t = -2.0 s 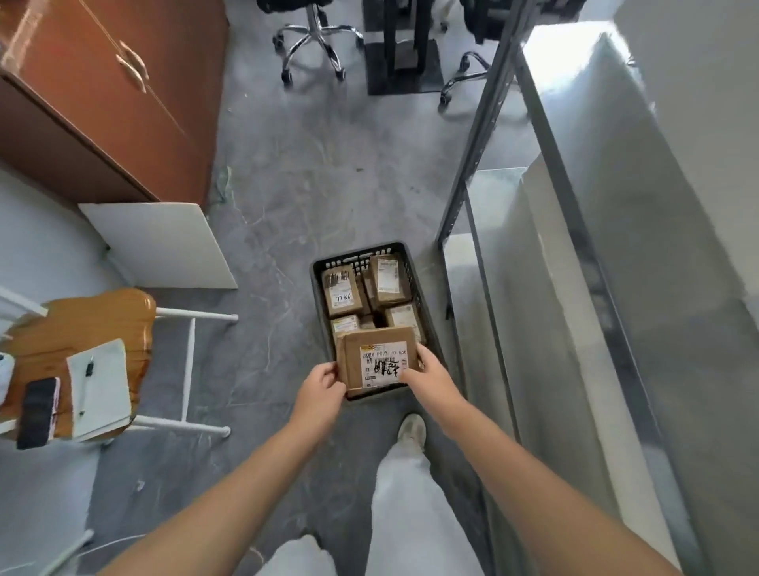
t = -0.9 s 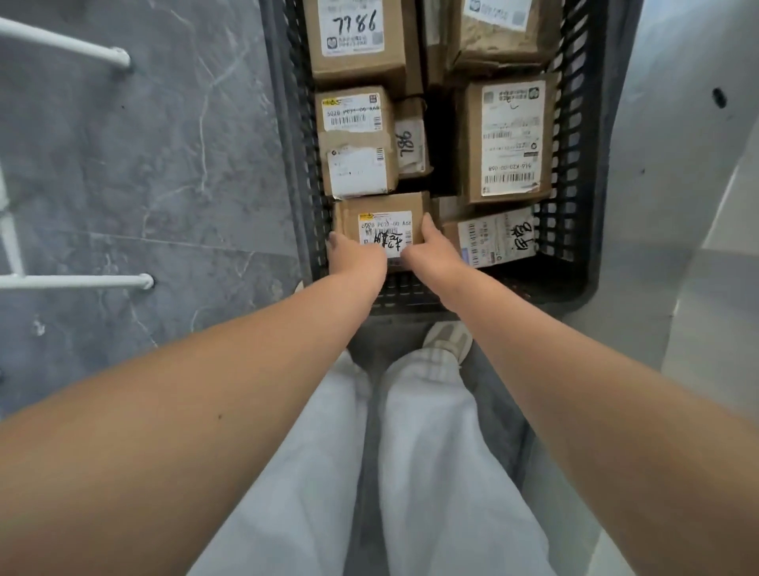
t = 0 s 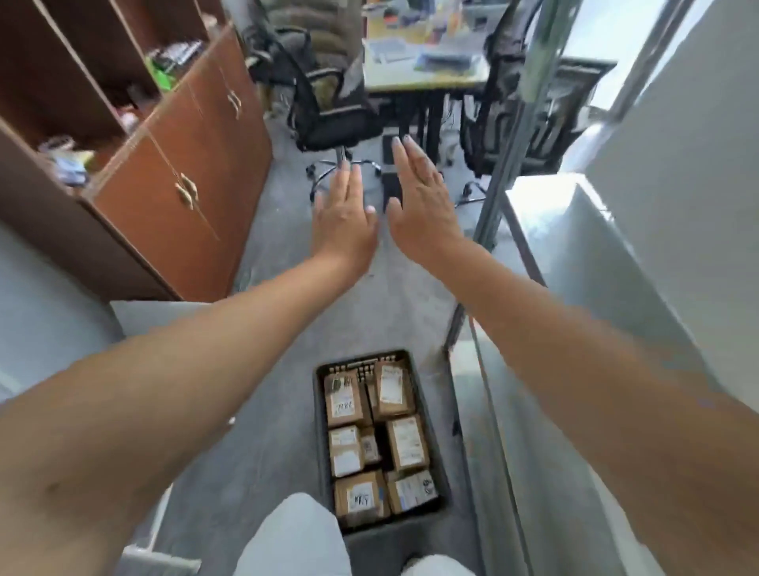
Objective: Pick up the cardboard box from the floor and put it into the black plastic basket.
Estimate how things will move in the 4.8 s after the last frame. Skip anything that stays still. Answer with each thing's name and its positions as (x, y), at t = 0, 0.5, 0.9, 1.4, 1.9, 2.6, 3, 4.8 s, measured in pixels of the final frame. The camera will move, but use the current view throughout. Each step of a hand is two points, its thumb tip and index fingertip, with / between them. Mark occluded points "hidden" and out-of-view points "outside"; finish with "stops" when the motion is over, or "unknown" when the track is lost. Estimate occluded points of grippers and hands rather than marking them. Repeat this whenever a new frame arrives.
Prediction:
left hand: (368, 204)/(351, 162) outside outside unknown
right hand: (397, 200)/(404, 140) outside outside unknown

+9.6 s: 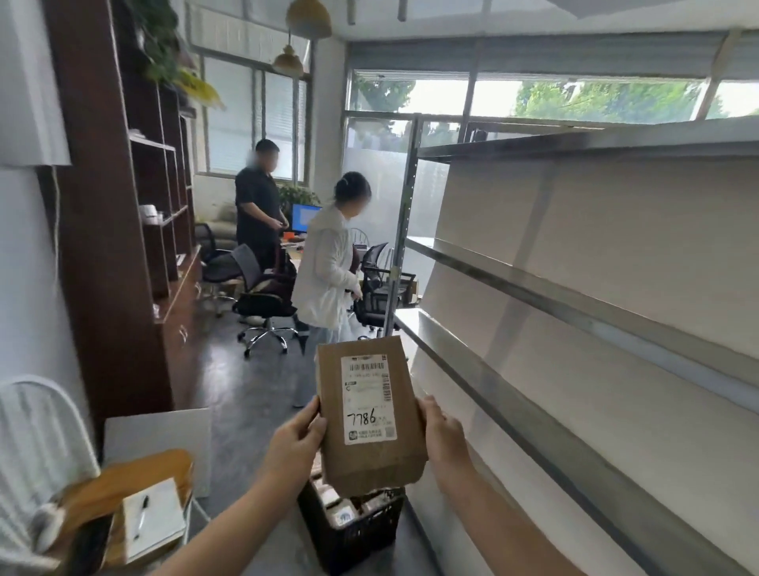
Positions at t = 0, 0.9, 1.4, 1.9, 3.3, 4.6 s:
flat cardboard box marked 7786: (369, 413) (396, 366) (375, 346) (354, 335) (371, 312) (346, 307)
left hand: (323, 423)/(320, 397) (365, 370)/(354, 354) (348, 350)/(342, 332) (329, 339)/(328, 332) (352, 316)/(348, 308) (327, 311)/(326, 303)
right hand: (429, 395)/(400, 415) (435, 345)/(417, 362) (412, 331)/(392, 348) (385, 320)/(369, 335) (395, 302)/(384, 315) (369, 299)/(358, 308)

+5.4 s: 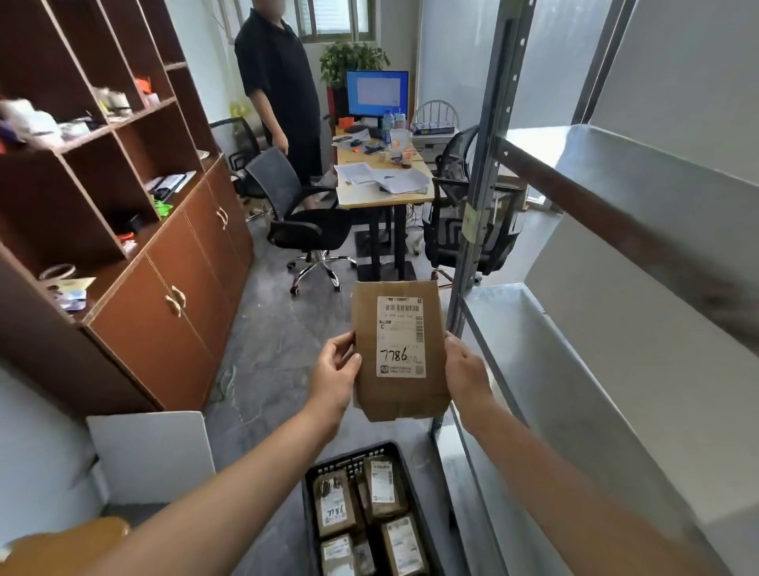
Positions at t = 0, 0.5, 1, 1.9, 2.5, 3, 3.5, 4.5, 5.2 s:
flat cardboard box marked 7786: (400, 348) (383, 353) (374, 421) (382, 560) (401, 558) (398, 558) (398, 554) (370, 517) hidden
left hand: (357, 355)/(355, 334) (353, 373)/(350, 355) (348, 440)/(349, 426) outside/(357, 565) outside/(385, 565) outside/(384, 564) outside/(376, 560) (344, 390)/(335, 375) (337, 19)/outside
right hand: (453, 336)/(427, 336) (434, 355)/(412, 360) (414, 426)/(414, 423) (399, 572)/(407, 545) outside/(415, 550) outside/(410, 551) (408, 569)/(418, 543) (374, 390)/(384, 365) (416, 12)/outside

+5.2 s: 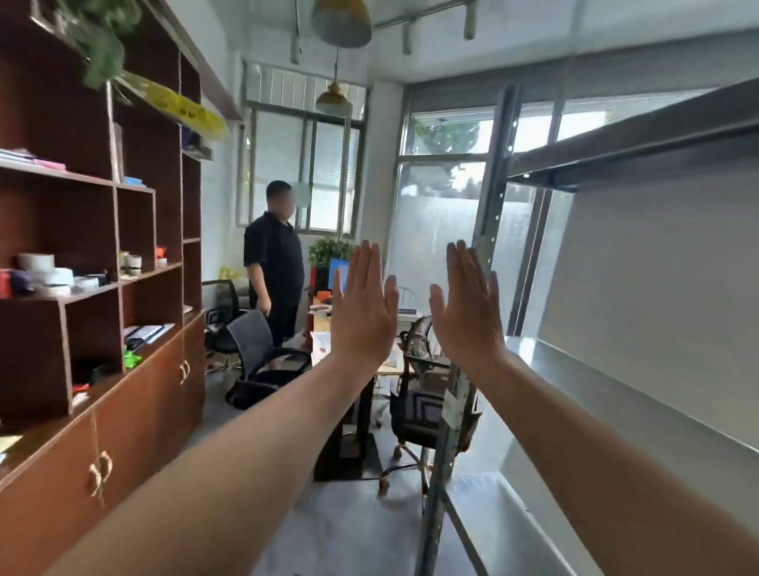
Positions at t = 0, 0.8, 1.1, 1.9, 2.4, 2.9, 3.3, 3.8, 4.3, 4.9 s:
left hand: (388, 279)/(372, 244) (467, 328)/(471, 286) (587, 375)/(593, 314) unknown
right hand: (438, 282)/(458, 240) (532, 335)/(571, 292) (690, 389)/outside unknown

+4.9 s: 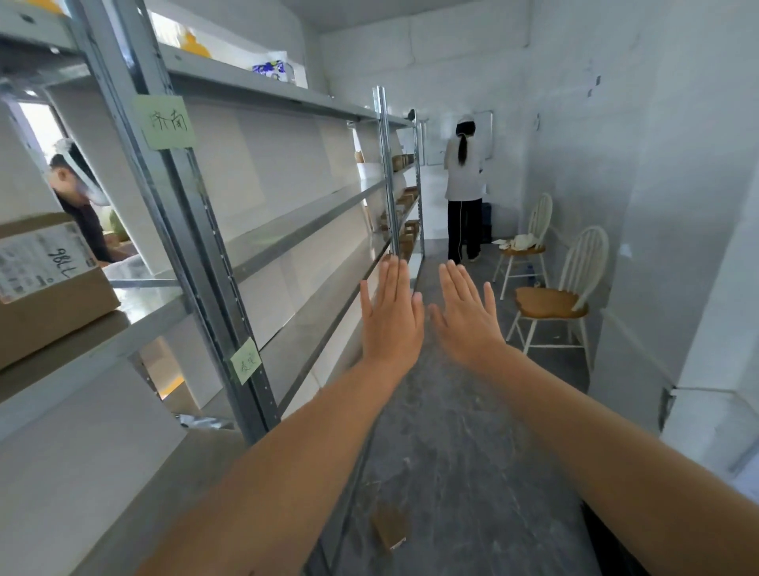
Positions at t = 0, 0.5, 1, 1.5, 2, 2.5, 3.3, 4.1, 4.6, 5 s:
left hand: (412, 293)/(398, 261) (387, 301)/(384, 277) (367, 291)/(364, 268) (388, 259)/(378, 238) (405, 257)/(395, 239) (390, 249)/(382, 235) (377, 265)/(372, 254) (372, 401)/(365, 399) (372, 535)/(368, 536) unknown
right hand: (435, 300)/(447, 262) (404, 309)/(413, 275) (378, 302)/(385, 271) (397, 264)/(404, 240) (416, 268)/(422, 244) (395, 254)/(400, 236) (382, 264)/(391, 248) (398, 401)/(399, 393) (406, 506)/(410, 502) (397, 524)/(396, 524)

